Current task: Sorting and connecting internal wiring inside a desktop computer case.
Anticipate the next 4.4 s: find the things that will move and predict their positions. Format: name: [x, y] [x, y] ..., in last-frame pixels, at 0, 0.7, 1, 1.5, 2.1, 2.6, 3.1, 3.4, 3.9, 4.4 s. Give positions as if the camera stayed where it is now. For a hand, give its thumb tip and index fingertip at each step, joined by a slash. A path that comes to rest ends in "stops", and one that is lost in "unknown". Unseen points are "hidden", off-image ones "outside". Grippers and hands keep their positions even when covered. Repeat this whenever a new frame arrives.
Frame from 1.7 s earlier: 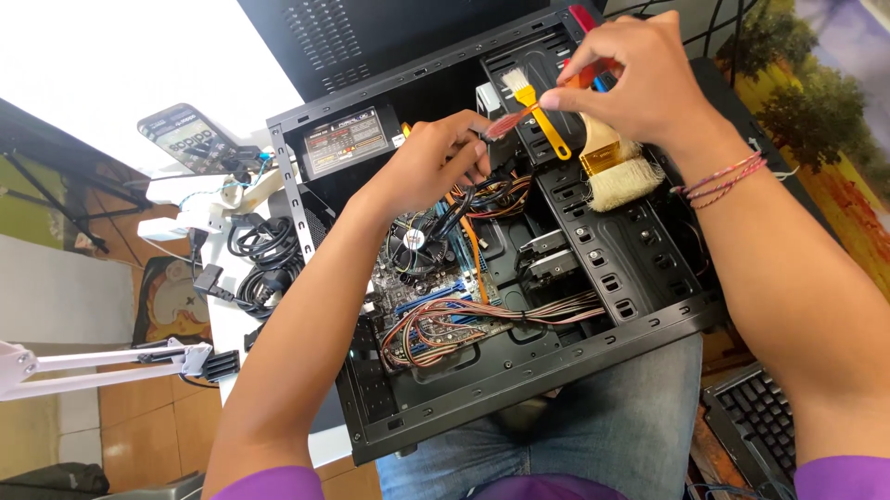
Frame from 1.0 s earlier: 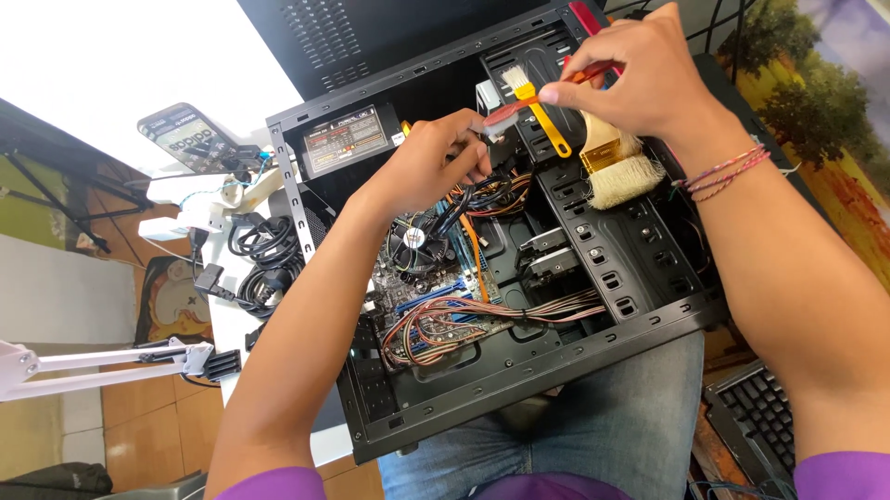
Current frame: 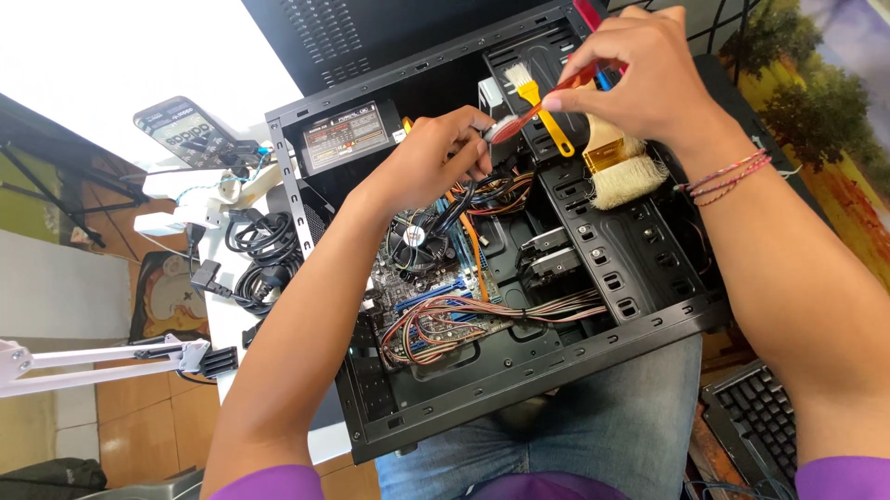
left hand: [480, 140]/[494, 133] [480, 140]/[492, 127] [478, 140]/[496, 125] [480, 143]/[499, 131] [478, 143]/[492, 135] [480, 145]/[495, 136] [478, 143]/[493, 136] [483, 150]/[494, 139] [480, 159]/[494, 134] [481, 160]/[496, 137]

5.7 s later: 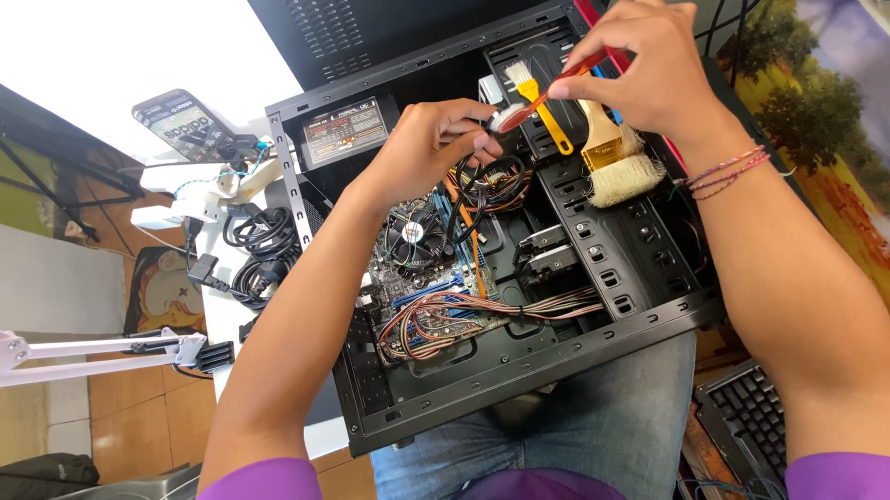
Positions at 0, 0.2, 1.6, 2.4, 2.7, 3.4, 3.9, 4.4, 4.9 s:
left hand: [484, 138]/[500, 121] [488, 139]/[504, 120] [486, 118]/[490, 121] [491, 119]/[505, 116] [491, 119]/[505, 115] [489, 121]/[503, 120] [486, 120]/[500, 120] [485, 127]/[501, 117] [480, 129]/[502, 121]
right hand: [561, 104]/[581, 82] [553, 108]/[572, 87] [579, 80]/[589, 68] [549, 113]/[565, 92] [560, 108]/[572, 87] [551, 114]/[567, 98] [558, 104]/[576, 86] stops

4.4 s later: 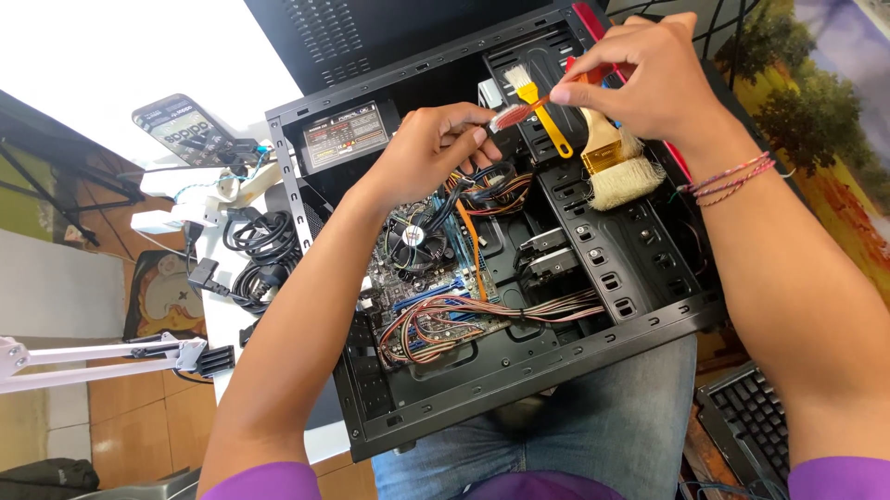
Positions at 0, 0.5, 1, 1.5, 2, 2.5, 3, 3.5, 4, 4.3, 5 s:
right hand: [562, 104]/[580, 89] [557, 105]/[577, 92] [550, 111]/[566, 99] [562, 98]/[577, 85] [554, 104]/[578, 94] [560, 109]/[576, 95] [562, 105]/[579, 89] [560, 105]/[579, 91] [547, 115]/[564, 100] [550, 115]/[567, 99] [556, 97]/[578, 84]

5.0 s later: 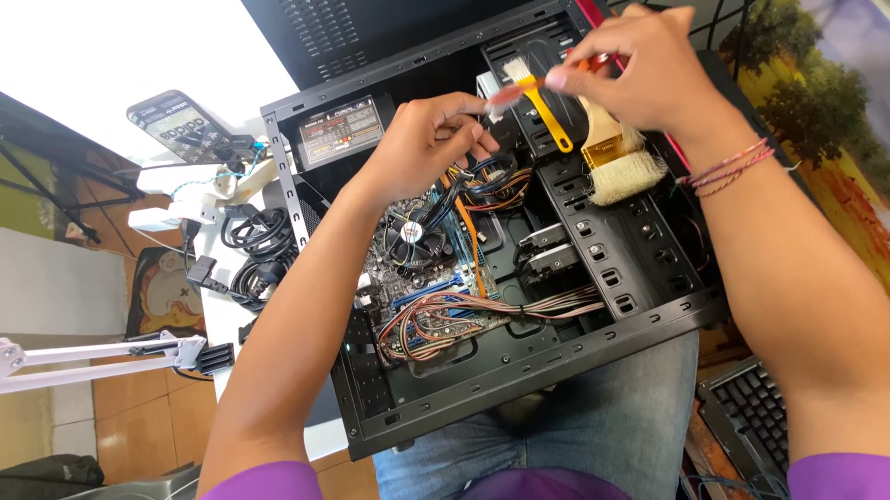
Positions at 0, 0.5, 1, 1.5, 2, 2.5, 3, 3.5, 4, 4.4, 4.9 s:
red toothbrush: [559, 75] [572, 49] [573, 51] [563, 63] [548, 83] [547, 88] [550, 88] [556, 82] [548, 96] [556, 89] [550, 87]
black power cable with white connector: [485, 121] [488, 117] [479, 102] [482, 106] [473, 112] [472, 117] [476, 123] [482, 124] stops
left hand: [477, 127]/[495, 115] [481, 122]/[494, 95] [475, 108]/[481, 69] [480, 122]/[479, 99] [481, 127]/[480, 106] [482, 132]/[480, 115] [476, 140]/[478, 124] [485, 138]/[484, 119] stops
right hand: [555, 92]/[578, 79] [579, 59]/[595, 51] [580, 57]/[595, 56] [562, 69]/[579, 61] [550, 96]/[570, 86] [549, 97]/[570, 88] [550, 101]/[569, 92] [565, 99]/[579, 83] [551, 109]/[567, 95] [561, 105]/[577, 88] [551, 103]/[569, 86]

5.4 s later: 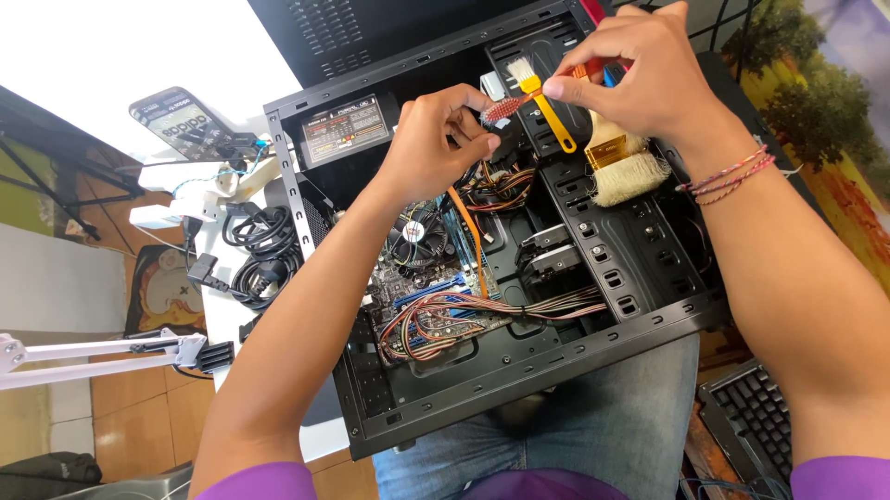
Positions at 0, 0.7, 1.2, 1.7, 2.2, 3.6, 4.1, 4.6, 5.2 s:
left hand: [495, 140]/[489, 117] [494, 139]/[490, 117] [494, 142]/[494, 119] [495, 141]/[493, 118] [489, 142]/[485, 124] [487, 138]/[487, 119] [491, 133]/[491, 113] [486, 127]/[495, 106] [480, 120]/[495, 98]

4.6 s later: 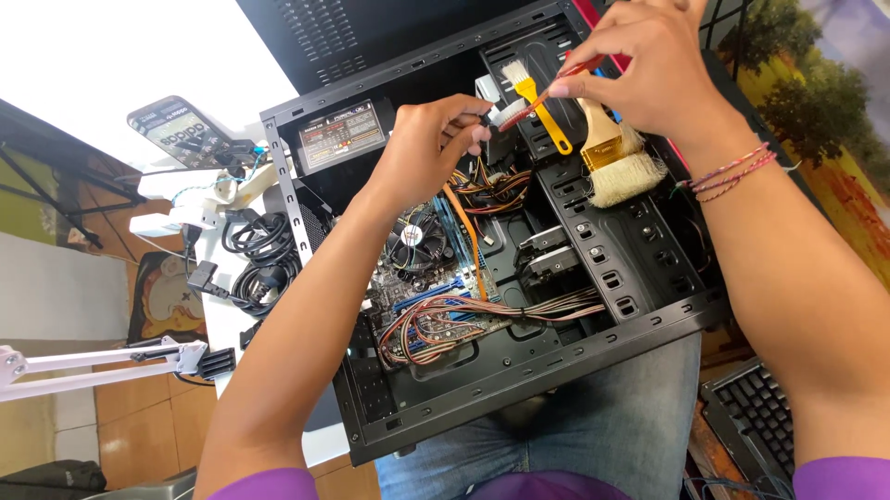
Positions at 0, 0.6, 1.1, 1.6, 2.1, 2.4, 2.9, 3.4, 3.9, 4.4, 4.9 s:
left hand: [482, 130]/[490, 109] [476, 123]/[490, 101] [478, 117]/[494, 106] [478, 119]/[494, 109] [478, 121]/[488, 110] [481, 130]/[491, 115] [483, 129]/[489, 114] [497, 140]/[493, 115] [491, 125]/[500, 110] [495, 119]/[507, 114] [490, 114]/[507, 109]

